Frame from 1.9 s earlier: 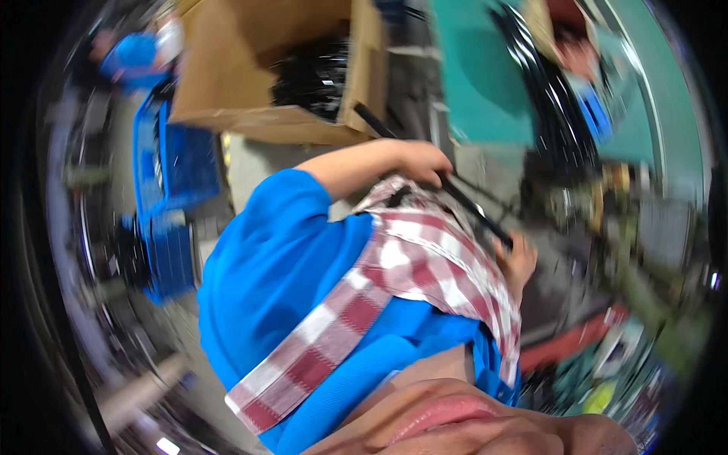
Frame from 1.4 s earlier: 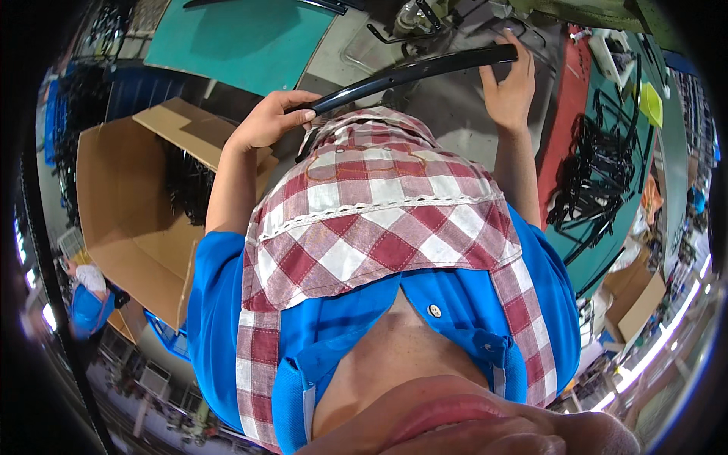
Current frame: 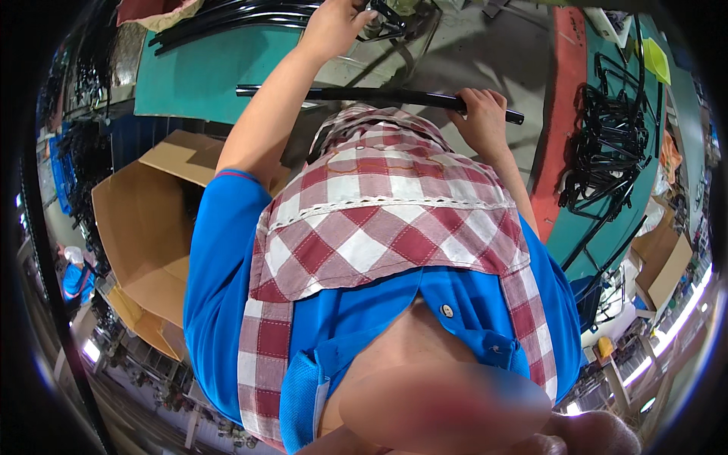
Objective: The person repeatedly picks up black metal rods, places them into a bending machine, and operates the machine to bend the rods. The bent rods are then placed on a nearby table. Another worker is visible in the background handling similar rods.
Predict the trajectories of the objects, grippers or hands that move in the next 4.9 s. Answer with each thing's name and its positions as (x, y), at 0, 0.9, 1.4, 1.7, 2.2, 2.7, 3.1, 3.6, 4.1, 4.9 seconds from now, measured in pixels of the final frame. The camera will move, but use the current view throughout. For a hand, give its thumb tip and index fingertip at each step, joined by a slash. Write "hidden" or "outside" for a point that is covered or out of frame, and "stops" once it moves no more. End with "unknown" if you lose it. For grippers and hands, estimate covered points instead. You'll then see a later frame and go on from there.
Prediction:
curved black metal tube: (384, 96) (396, 111) (390, 90) (379, 79) (365, 103) (276, 64) (345, 69) (362, 72) (351, 104) (335, 85)
left hand: (375, 11)/outside (415, 41)/(418, 31) (361, 87)/(359, 79) (339, 90)/(338, 77) (310, 116)/(298, 99) (327, 58)/(341, 64) (340, 74)/(341, 54) (352, 81)/(351, 63) (352, 108)/(330, 97) (324, 86)/(305, 83)
right hand: (452, 108)/(461, 100) (464, 129)/(473, 121) (470, 110)/(482, 96) (498, 90)/(512, 72) (498, 124)/(531, 86) (406, 86)/(416, 68) (446, 106)/(459, 92) (481, 112)/(490, 93) (449, 136)/(458, 119) (455, 104)/(460, 78)

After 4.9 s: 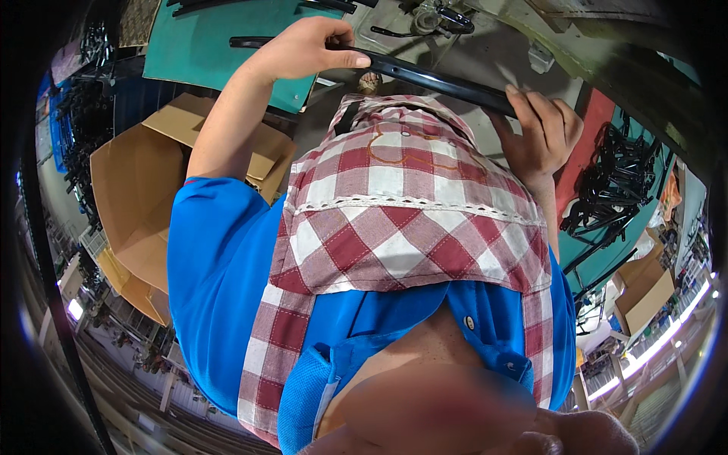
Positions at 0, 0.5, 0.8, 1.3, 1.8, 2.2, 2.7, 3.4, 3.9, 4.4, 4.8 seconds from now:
curved black metal tube: (378, 64) (395, 53) (450, 14) (460, 24) (434, 11) outside (369, 3) (375, 13) (409, 30) (412, 19) (407, 25)
thin bent black metal bar: (392, 33) (392, 33) (392, 33) (392, 33) (392, 33) (428, 42) (436, 34) hidden hidden hidden hidden
left hand: (365, 62)/(342, 53) (388, 54)/(371, 43) (429, 5)/outside (449, 12)/outside (432, 13)/(427, 2) (447, 21)/(433, 16) (445, 16)/(436, 10) outside outside outside outside
right hand: (495, 110)/(510, 90) (506, 110)/(524, 93) (529, 86)/(546, 74) (536, 88)/(552, 75) (493, 60)/(505, 39) (458, 36)/(458, 17) (453, 30)/(450, 12) (468, 43)/(474, 25) (481, 63)/(486, 45) (477, 65)/(486, 50) (483, 67)/(489, 58)

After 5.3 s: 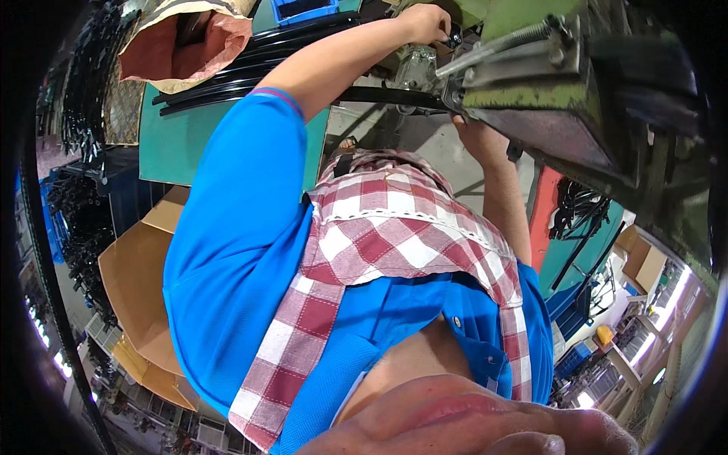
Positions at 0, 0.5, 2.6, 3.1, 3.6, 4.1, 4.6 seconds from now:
curved black metal tube: (358, 94) (354, 114) (322, 96) (346, 86) (349, 91) (443, 117) (510, 172)
thin bent black metal bar: hidden hidden hidden hidden hidden (489, 162) (466, 140)
left hand: (444, 37)/(445, 31) (421, 93)/(412, 78) (419, 100)/(408, 89) (433, 110)/(410, 99) (420, 117)/(411, 95) (450, 134)/(436, 122) (435, 148)/(428, 144)
right hand: (449, 116)/(460, 98) (445, 124)/(444, 104) (411, 100)/(421, 82) (447, 108)/(457, 88) (454, 113)/(474, 88) (507, 160)/(498, 163) (578, 236)/(558, 210)

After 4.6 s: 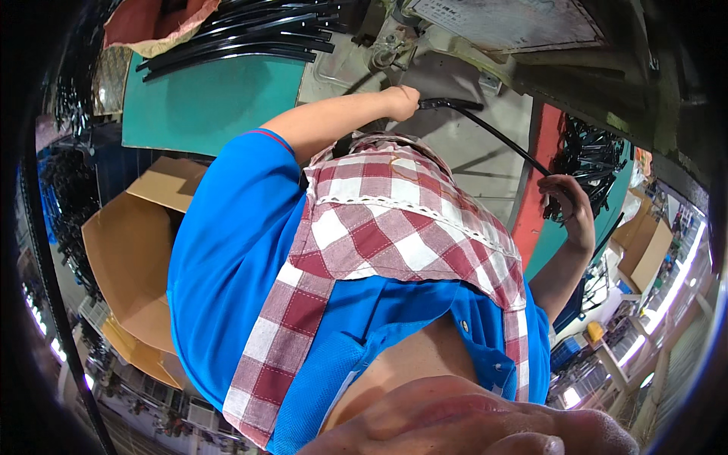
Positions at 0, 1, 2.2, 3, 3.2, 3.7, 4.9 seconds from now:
curved black metal tube: (495, 133) (405, 122) (385, 93) (403, 75) (407, 76) (349, 89) (370, 101)
curved black metal tube: hidden hidden hidden hidden hidden (249, 58) (373, 74)
thin bent black metal bar: (449, 102) (445, 151) (434, 85) (398, 52) (404, 58) (412, 69) (397, 71)
left hand: (415, 110)/(408, 107) (420, 3)/(420, 0) (400, 46)/(396, 35) (411, 49)/(402, 44) (403, 54)/(393, 45) (264, 68)/(269, 59) (360, 83)/(363, 67)
right hand: (574, 205)/(550, 176) (462, 172)/(469, 164) (442, 95)/(446, 81) (418, 61)/(436, 67) (421, 64)/(441, 60) (446, 73)/(462, 57) (481, 94)/(486, 82)

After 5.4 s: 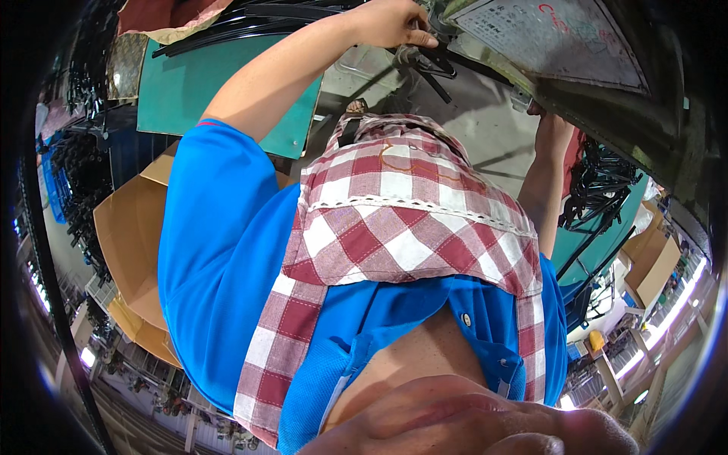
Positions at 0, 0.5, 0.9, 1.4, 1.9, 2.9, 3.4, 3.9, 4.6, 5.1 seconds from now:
curved black metal tube: (432, 83) (432, 83) (401, 76) (391, 75) (373, 64) (363, 63) (395, 63) (396, 74) (398, 92) (376, 62)
curved black metal tube: (432, 48) (423, 42) (345, 25) (349, 40) (353, 46) (341, 43) (363, 48) (365, 54) (373, 59) (356, 49)
thin bent black metal bar: (444, 71) (444, 71) (424, 66) (421, 71) hidden hidden hidden hidden hidden hidden
left hand: (422, 44)/(407, 31) (422, 44)/(402, 30) (435, 49)/(424, 35) (413, 45)/(398, 42) (422, 46)/(427, 33) outside outside outside (459, 55)/(460, 48) (443, 42)/(435, 36)
right hand: (545, 89)/(539, 83) (500, 71)/(511, 55) (437, 69)/(448, 44) (443, 68)/(447, 47) (446, 67)/(454, 50) (435, 64)/(438, 48) (460, 75)/(464, 67) (462, 72)/(467, 62) (474, 85)/(478, 63) (455, 62)/(462, 43)

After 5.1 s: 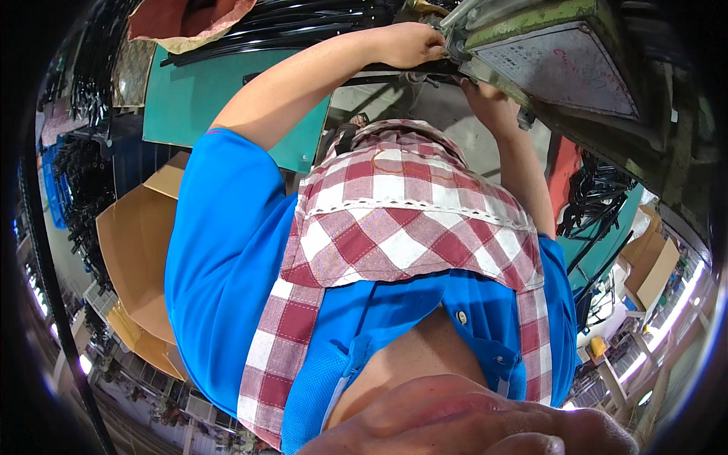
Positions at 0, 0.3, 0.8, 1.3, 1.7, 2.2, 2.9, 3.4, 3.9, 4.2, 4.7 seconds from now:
curved black metal tube: (381, 80) (389, 88) (400, 84) (380, 86) (379, 86) (379, 87) (381, 91) (383, 94) (401, 90) (413, 88) (407, 89)
curved black metal tube: (362, 66) (338, 60) (339, 58) (343, 71) (342, 71) (339, 73) (332, 70) (344, 64) (349, 76) (333, 54) (327, 54)
left hand: (445, 60)/(437, 54) (440, 60)/(439, 56) (452, 68)/(443, 63) (452, 69)/(428, 69) (450, 68)/(431, 67) (442, 70)/(430, 70) (436, 71)/(420, 63) (398, 62)/(395, 63) (428, 67)/(417, 67) (432, 76)/(421, 60) (426, 77)/(418, 61)
right hand: (456, 79)/(463, 60) (446, 72)/(458, 65) (449, 77)/(461, 65) (448, 82)/(461, 76) (445, 77)/(456, 70) (440, 80)/(455, 64) (438, 81)/(442, 61) (447, 78)/(447, 55) (445, 77)/(446, 62) (440, 76)/(444, 58) (434, 80)/(436, 57)

